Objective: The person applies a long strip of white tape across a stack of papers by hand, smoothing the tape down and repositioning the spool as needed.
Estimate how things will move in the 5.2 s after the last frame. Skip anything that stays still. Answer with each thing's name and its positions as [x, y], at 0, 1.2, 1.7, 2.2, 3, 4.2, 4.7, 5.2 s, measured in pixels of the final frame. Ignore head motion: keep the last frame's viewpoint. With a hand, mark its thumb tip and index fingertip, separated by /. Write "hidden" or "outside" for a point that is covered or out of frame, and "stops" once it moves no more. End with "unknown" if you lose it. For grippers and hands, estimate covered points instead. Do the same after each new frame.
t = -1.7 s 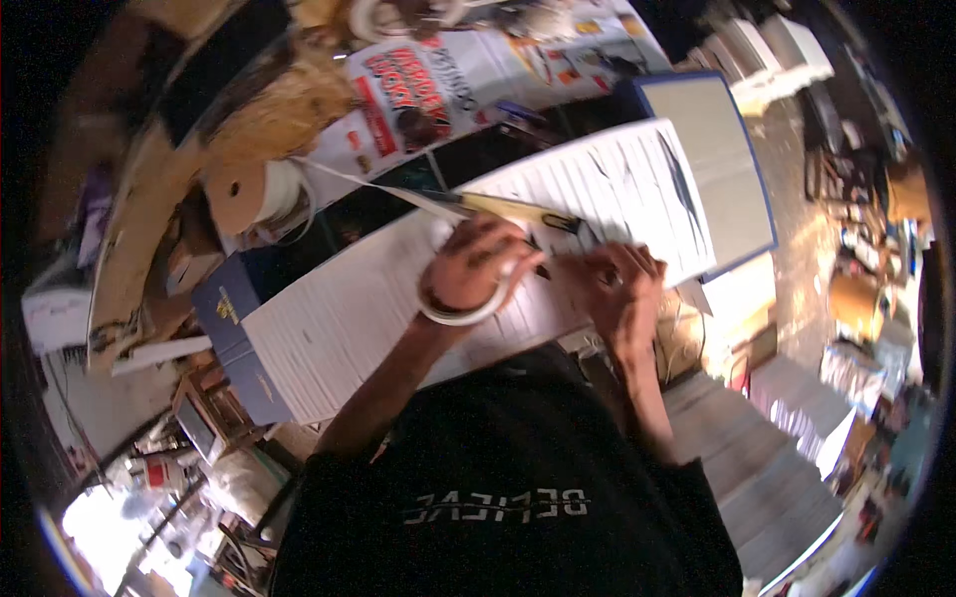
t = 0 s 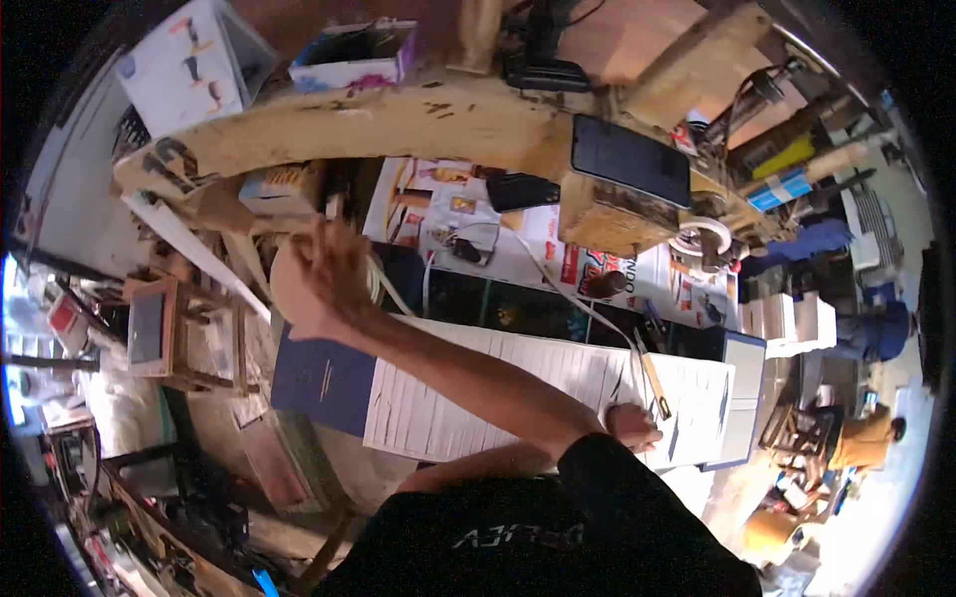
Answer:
roll of white tape: hidden [558, 409] [632, 451] [609, 465] [619, 455] [625, 451] [619, 446] [620, 445]
long white ribbon strip: [583, 306] [618, 441] [721, 444] [658, 431] [670, 426] stops
left hand: [645, 460]/[640, 447] [606, 408]/[611, 404] [675, 444]/[665, 439] [646, 434]/[650, 428] [656, 430]/[656, 424] [660, 445]/[659, 431] [655, 433]/[654, 427] [655, 428]/[654, 426]
right hand: [300, 333]/[291, 236] [614, 481]/[609, 466] [770, 448]/[778, 445] [662, 435]/[667, 418] [684, 434]/[687, 426] stops

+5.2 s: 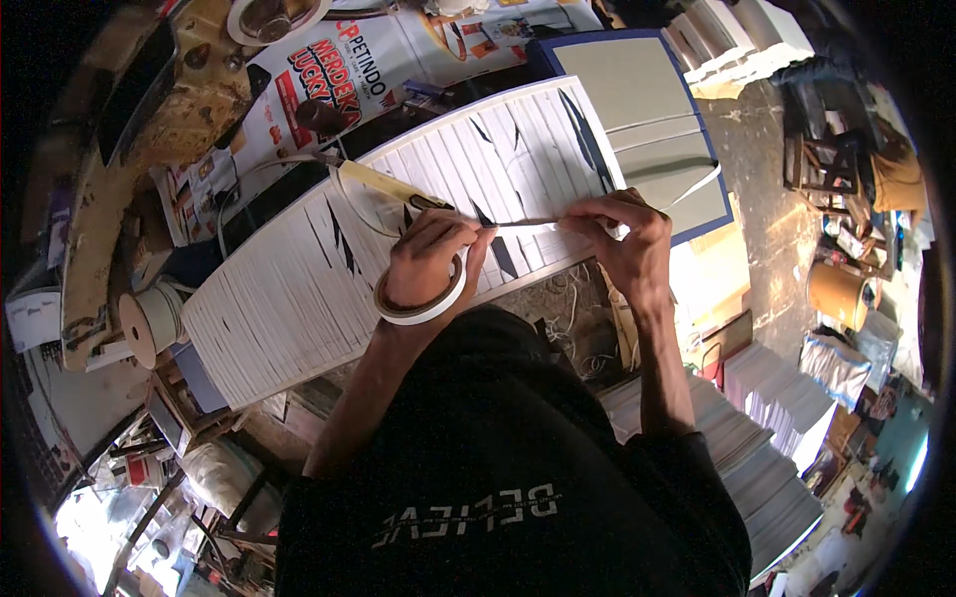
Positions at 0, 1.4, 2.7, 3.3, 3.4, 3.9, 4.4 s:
roll of white tape: [421, 290] [421, 289] [434, 307] [421, 297] [422, 296] [422, 287] [445, 276]
long white ribbon strip: [526, 222] [520, 227] [509, 233] [516, 217] [520, 216] [505, 215] [518, 216]
left hand: [487, 235]/[473, 236] [486, 238]/[476, 235] [498, 253]/[497, 232] [490, 244]/[475, 240] [489, 240]/[474, 238] [489, 230]/[474, 231] [511, 228]/[507, 213]
right hand: [575, 221]/[575, 207] [559, 221]/[558, 207] [529, 233]/[529, 215] [568, 210]/[568, 192] [566, 210]/[569, 192] [534, 219]/[564, 188] [538, 213]/[542, 195]

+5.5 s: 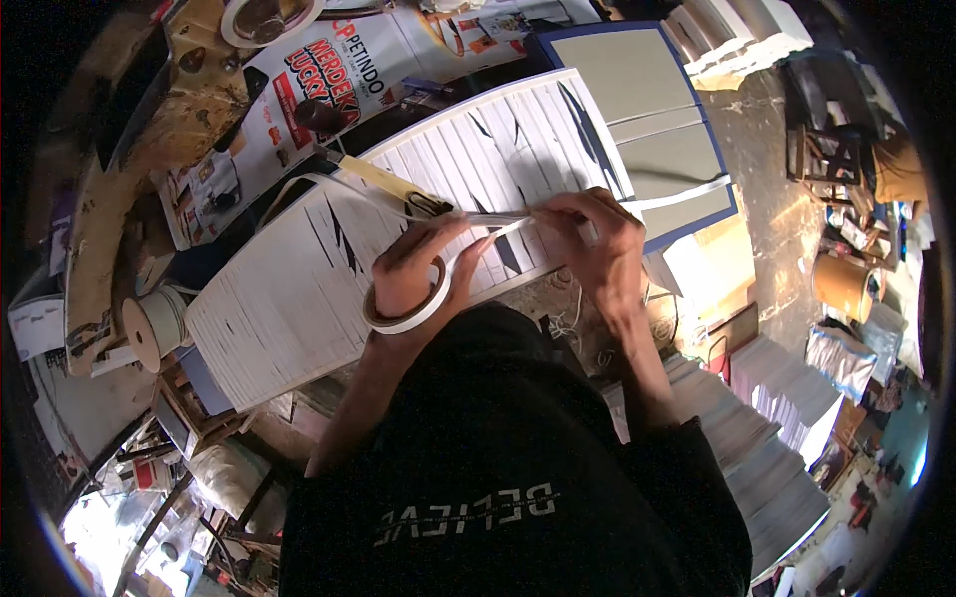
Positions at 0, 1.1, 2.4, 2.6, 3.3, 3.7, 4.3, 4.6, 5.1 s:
roll of white tape: [406, 296] [418, 283] [441, 269] [450, 268] [307, 392] [397, 413] [383, 341] [315, 346] [316, 343]
long white ribbon strip: [497, 218] [505, 216] [540, 208] [525, 211] [363, 319] [288, 331] [320, 369] [343, 290] [359, 285]
left hand: [477, 247]/[464, 229] [488, 228]/[481, 220] [508, 216]/[503, 208] [497, 224]/[497, 216] [358, 343]/[343, 337] [446, 379]/[448, 348] [423, 316]/[415, 295] [332, 301]/[332, 304] [349, 297]/[344, 296]
right hand: [549, 220]/[547, 202] [537, 223]/[534, 206] [585, 218]/[584, 202] [558, 214]/[559, 200] [396, 291]/[391, 281] [230, 274]/[278, 278] [261, 420]/[250, 389] [131, 147]/[138, 109] [381, 284]/[374, 269]

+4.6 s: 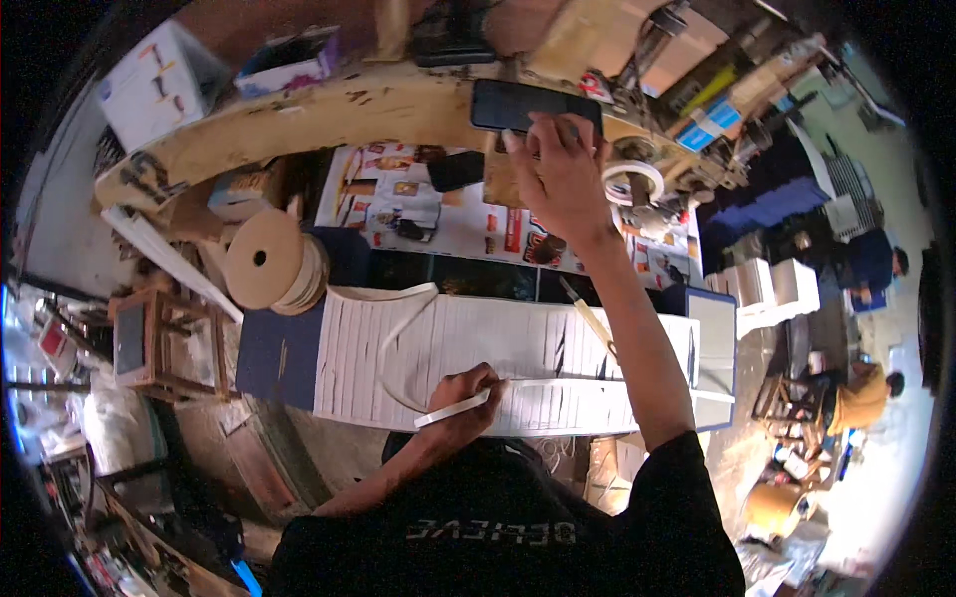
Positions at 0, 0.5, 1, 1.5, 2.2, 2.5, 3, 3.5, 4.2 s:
roll of white tape: [453, 407] [467, 406] [481, 404] [512, 417] [510, 405] [511, 407] [512, 409] [499, 406] [497, 411]
long white ribbon strip: [515, 381] [534, 384] [559, 388] [576, 390] [578, 382] [577, 381] [575, 382] [571, 388] [566, 384]
left hand: [503, 383]/[492, 384] [521, 388]/[516, 385] [542, 399]/[531, 391] [566, 401]/[560, 394] [559, 387]/[556, 382] [561, 387]/[556, 384] [556, 388]/[556, 381] [552, 396]/[549, 384] [548, 390]/[546, 382]
right hand: [513, 148]/[535, 132] [552, 392]/[551, 379] [588, 395]/[587, 390] [597, 391]/[602, 382] [602, 393]/[605, 380] [599, 393]/[603, 383] [600, 385]/[613, 374] [601, 393]/[601, 377] [583, 394]/[588, 379]

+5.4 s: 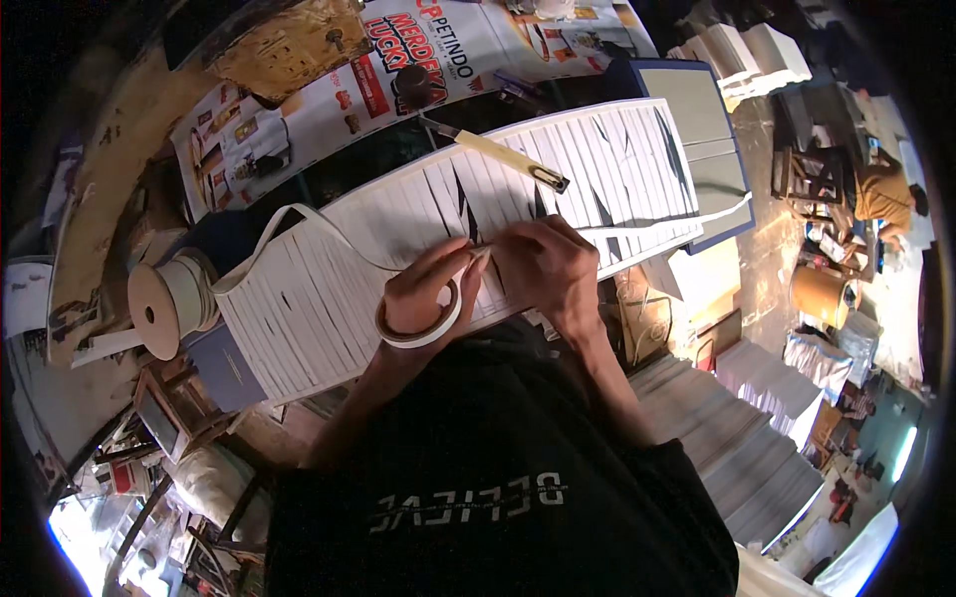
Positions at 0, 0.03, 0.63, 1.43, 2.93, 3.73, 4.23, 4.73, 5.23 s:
roll of white tape: [418, 312] [417, 312] [412, 308] [394, 309] [378, 315] [360, 322] [370, 317] [368, 314] [363, 309]
long white ribbon strip: [482, 248] [483, 249] [498, 242] [484, 250] [459, 247] [448, 248] [456, 244] [444, 245] [469, 241]
left hand: [476, 265]/[467, 249] [476, 267]/[466, 248] [466, 264]/[457, 258] [458, 276]/[448, 262] [435, 267]/[431, 254] [427, 280]/[412, 261] [424, 260]/[414, 256] [424, 254]/[416, 249] [418, 253]/[375, 212]
right hand: [511, 245]/[508, 231] [513, 245]/[511, 230] [541, 242]/[539, 225] [543, 244]/[538, 230] [500, 244]/[500, 231] [501, 247]/[496, 230] [509, 243]/[504, 231] [483, 243]/[491, 228] [528, 240]/[552, 230]

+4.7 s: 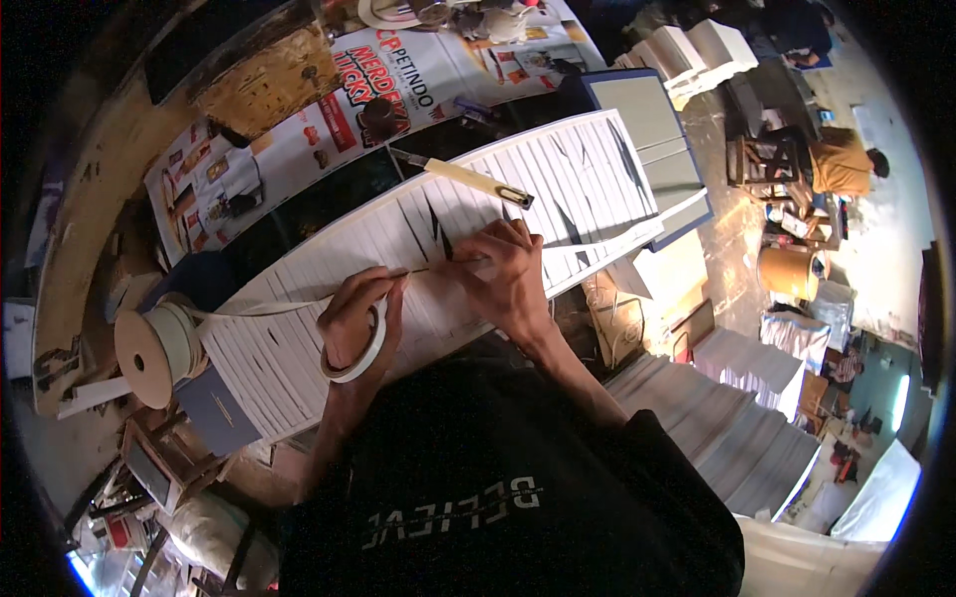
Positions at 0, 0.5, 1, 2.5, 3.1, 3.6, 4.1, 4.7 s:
cardboard spool of white ribbon: [157, 352] [157, 352] [157, 352] [186, 354] [158, 365] stops
roll of white tape: [354, 342] [349, 338] [354, 347] [390, 308] [333, 368] [340, 352] [361, 358] [370, 343]
long white ribbon strip: [421, 270] [444, 264] [471, 258] [336, 311] [411, 299] [445, 273] [470, 263] [470, 272]
left hand: [403, 280]/[395, 275] [397, 279]/[353, 242] [390, 285]/[356, 260] [427, 288]/[416, 264] [381, 311]/[378, 313] [399, 302]/[385, 296] [424, 307]/[411, 308] [422, 294]/[412, 287]
right hand: [457, 265]/[464, 249] [499, 258]/[521, 246] [543, 247]/[566, 230] [199, 366]/[140, 343] [430, 294]/[433, 274] [516, 261]/[517, 249] [526, 255]/[529, 241] [536, 259]/[536, 248]

